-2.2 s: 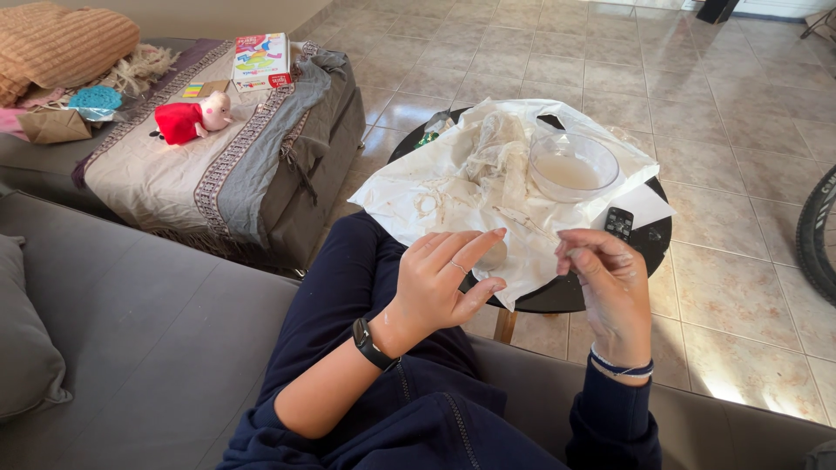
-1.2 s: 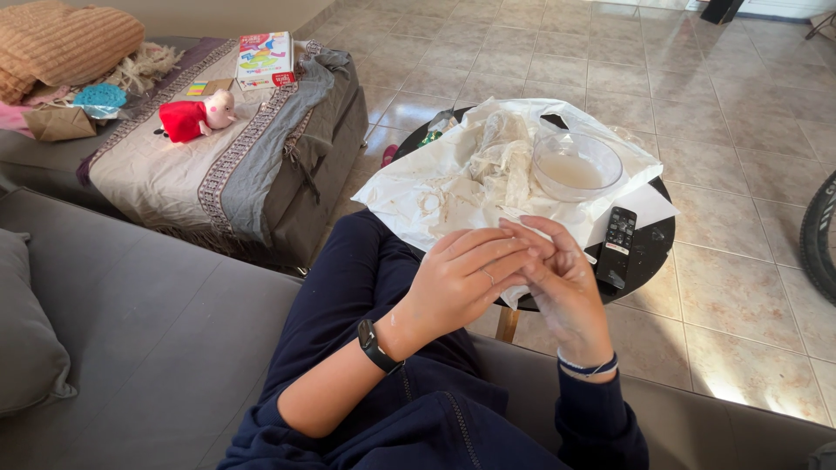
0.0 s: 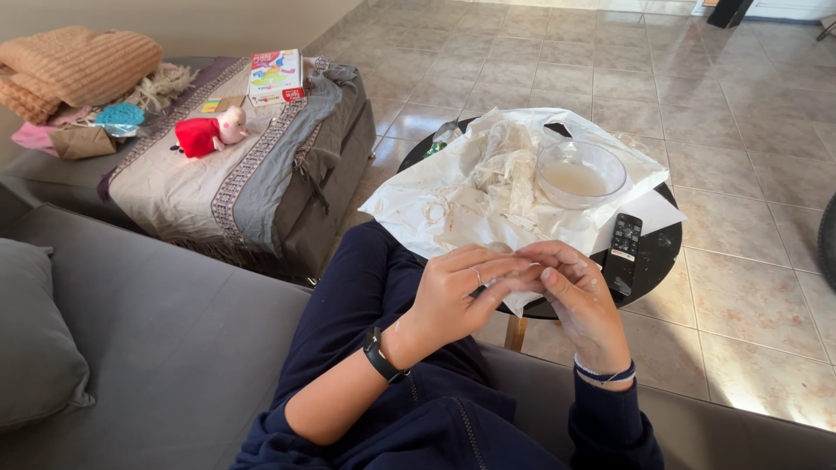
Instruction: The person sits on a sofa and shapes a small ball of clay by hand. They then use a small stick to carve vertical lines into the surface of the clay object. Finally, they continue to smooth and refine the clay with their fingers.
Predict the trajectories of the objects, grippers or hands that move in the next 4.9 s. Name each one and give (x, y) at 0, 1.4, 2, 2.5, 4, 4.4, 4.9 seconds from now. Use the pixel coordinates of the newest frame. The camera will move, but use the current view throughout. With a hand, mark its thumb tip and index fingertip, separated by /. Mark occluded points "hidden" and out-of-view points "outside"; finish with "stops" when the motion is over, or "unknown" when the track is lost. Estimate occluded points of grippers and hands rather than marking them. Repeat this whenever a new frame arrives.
grey clay ball: (498, 253) (498, 253) (498, 253) (498, 253) (494, 234) stops
left hand: (515, 284)/(522, 262) (505, 266)/(525, 229) (495, 261)/(506, 230) (502, 256)/(507, 232) (506, 263)/(478, 200) (503, 265)/(498, 225) (501, 262)/(498, 219)
right hand: (543, 269)/(525, 252) (523, 259)/(498, 252) (577, 248)/(563, 238) (562, 236)/(554, 227) (516, 239)/(506, 223) (527, 260)/(504, 234) (546, 255)/(522, 230)

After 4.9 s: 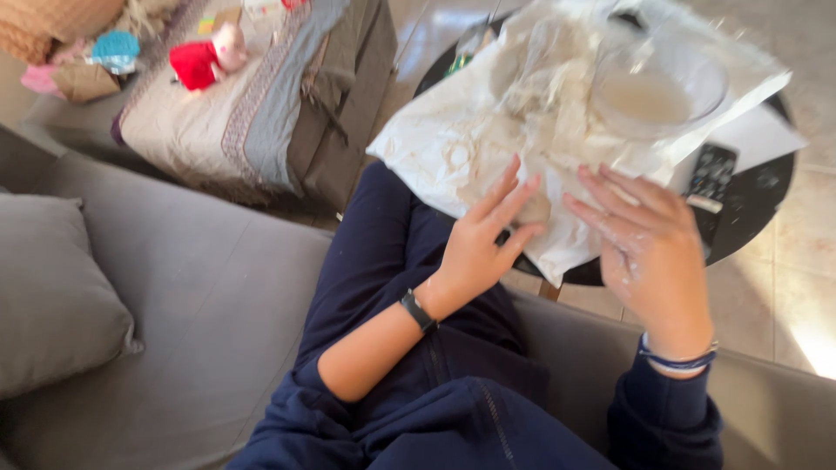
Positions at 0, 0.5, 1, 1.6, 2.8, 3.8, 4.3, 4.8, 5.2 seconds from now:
grey clay ball: (529, 209) (542, 217) (542, 221) (534, 220) (534, 225) (529, 216) (533, 218) stops
left hand: (540, 230)/(537, 181) (538, 230)/(540, 199) (538, 234)/(539, 214) (517, 242)/(518, 229) (530, 245)/(539, 203) (497, 218)/(510, 191) (530, 251)/(541, 207) (522, 260)/(533, 228) (541, 258)/(549, 202)
right hand: (598, 227)/(567, 197) (555, 222)/(540, 188) (562, 225)/(543, 198) (564, 250)/(527, 221) (582, 236)/(550, 205) (592, 223)/(560, 175) (572, 229)/(535, 192) (572, 226)/(539, 191) (572, 228)/(547, 186)

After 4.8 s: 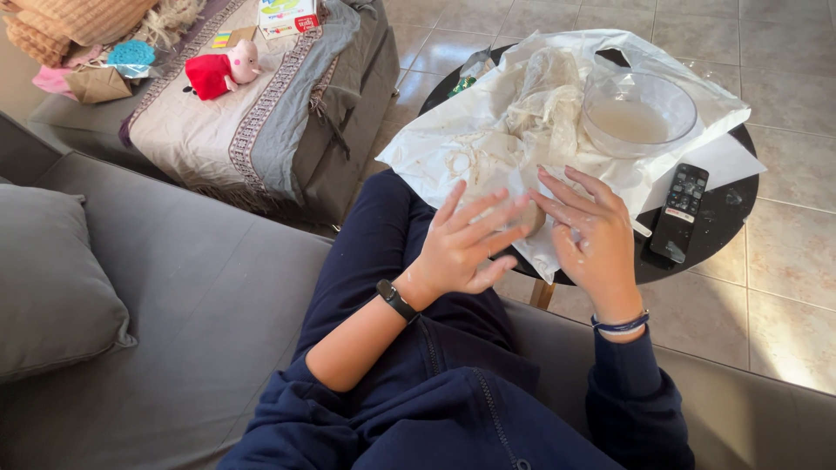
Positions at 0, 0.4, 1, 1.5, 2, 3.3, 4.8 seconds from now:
left hand: (513, 258)/(524, 227) (530, 256)/(539, 204) (526, 261)/(544, 227) (535, 255)/(541, 211) (522, 257)/(532, 227) (520, 252)/(534, 212) (523, 239)/(537, 197)
right hand: (559, 226)/(530, 193) (560, 228)/(538, 189) (572, 226)/(550, 189) (568, 225)/(544, 190) (549, 235)/(524, 200) (573, 257)/(549, 226) (545, 251)/(542, 198)

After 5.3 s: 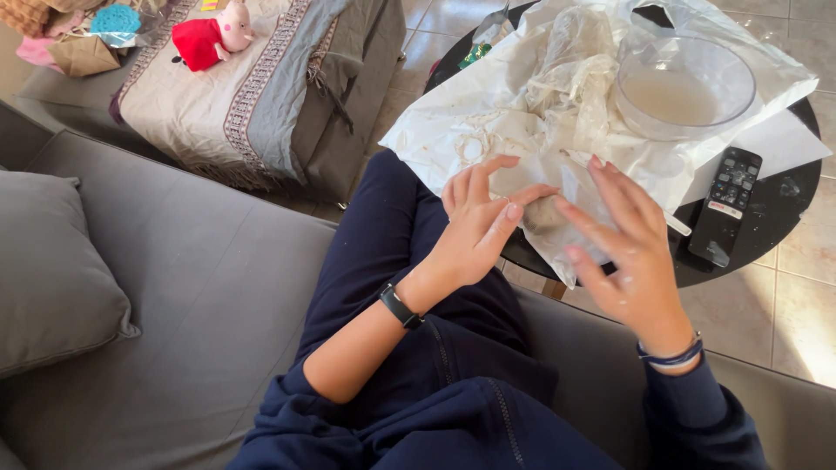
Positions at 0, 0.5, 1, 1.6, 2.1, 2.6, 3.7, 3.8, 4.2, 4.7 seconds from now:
grey clay ball: (542, 213) (550, 213) (559, 215) (559, 216) (558, 211) (562, 207) (556, 215) (556, 217) (555, 211) (551, 205)
left hand: (518, 208)/(548, 191) (539, 260)/(565, 216) (539, 268)/(564, 227) (534, 265)/(554, 207) (541, 267)/(550, 207) (515, 212)/(546, 179) (535, 222)/(560, 196) (534, 225)/(556, 195) (527, 225)/(527, 171) (550, 268)/(535, 184)
right hand: (567, 249)/(562, 200) (565, 256)/(561, 223) (594, 259)/(586, 215) (569, 264)/(569, 206) (579, 270)/(574, 213) (596, 229)/(585, 184) (584, 233)/(573, 201) (585, 233)/(574, 201) (587, 229)/(577, 195) (580, 241)/(590, 180)

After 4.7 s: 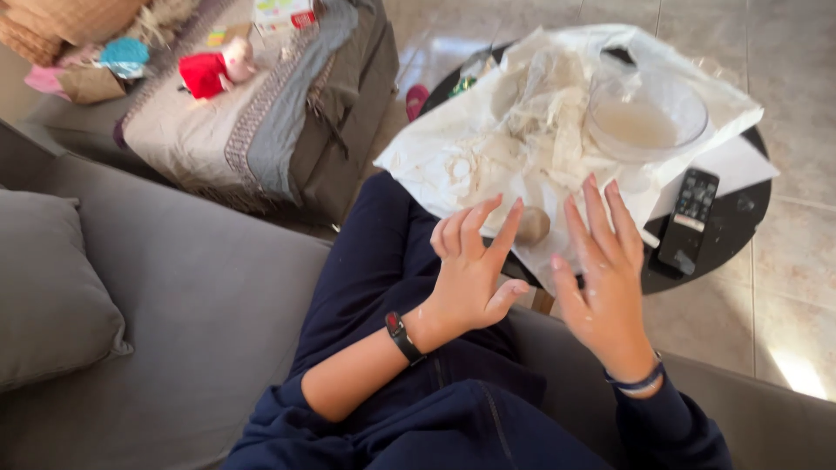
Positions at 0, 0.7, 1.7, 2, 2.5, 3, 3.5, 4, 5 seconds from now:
left hand: (530, 283)/(516, 207) (536, 315)/(516, 228) (540, 290)/(538, 224) (541, 291)/(542, 232) (546, 309)/(554, 254) (531, 279)/(531, 218) (521, 268)/(517, 212) (523, 262)/(535, 219) (504, 251)/(519, 220)
right hand: (558, 259)/(564, 204) (540, 278)/(542, 225) (556, 250)/(539, 214) (559, 253)/(542, 213) (570, 257)/(547, 213) (550, 262)/(536, 213) (564, 262)/(548, 217) (565, 265)/(549, 214) (579, 263)/(555, 221)

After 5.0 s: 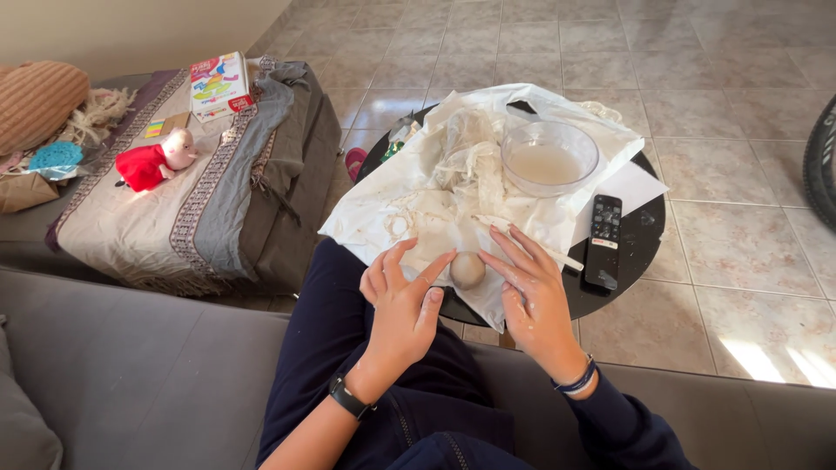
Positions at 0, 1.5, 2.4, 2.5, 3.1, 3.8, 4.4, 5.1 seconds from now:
left hand: (440, 289)/(450, 257) (452, 280)/(430, 226) (467, 303)/(452, 250) (465, 303)/(446, 251) (489, 334)/(455, 263) (468, 323)/(422, 256) (474, 309)/(454, 252) (463, 310)/(442, 250)
right hand: (510, 289)/(481, 254) (488, 294)/(471, 247) (499, 286)/(476, 251) (500, 286)/(477, 251) (466, 296)/(462, 249) (479, 279)/(495, 227) (469, 297)/(469, 248) (483, 285)/(492, 232)

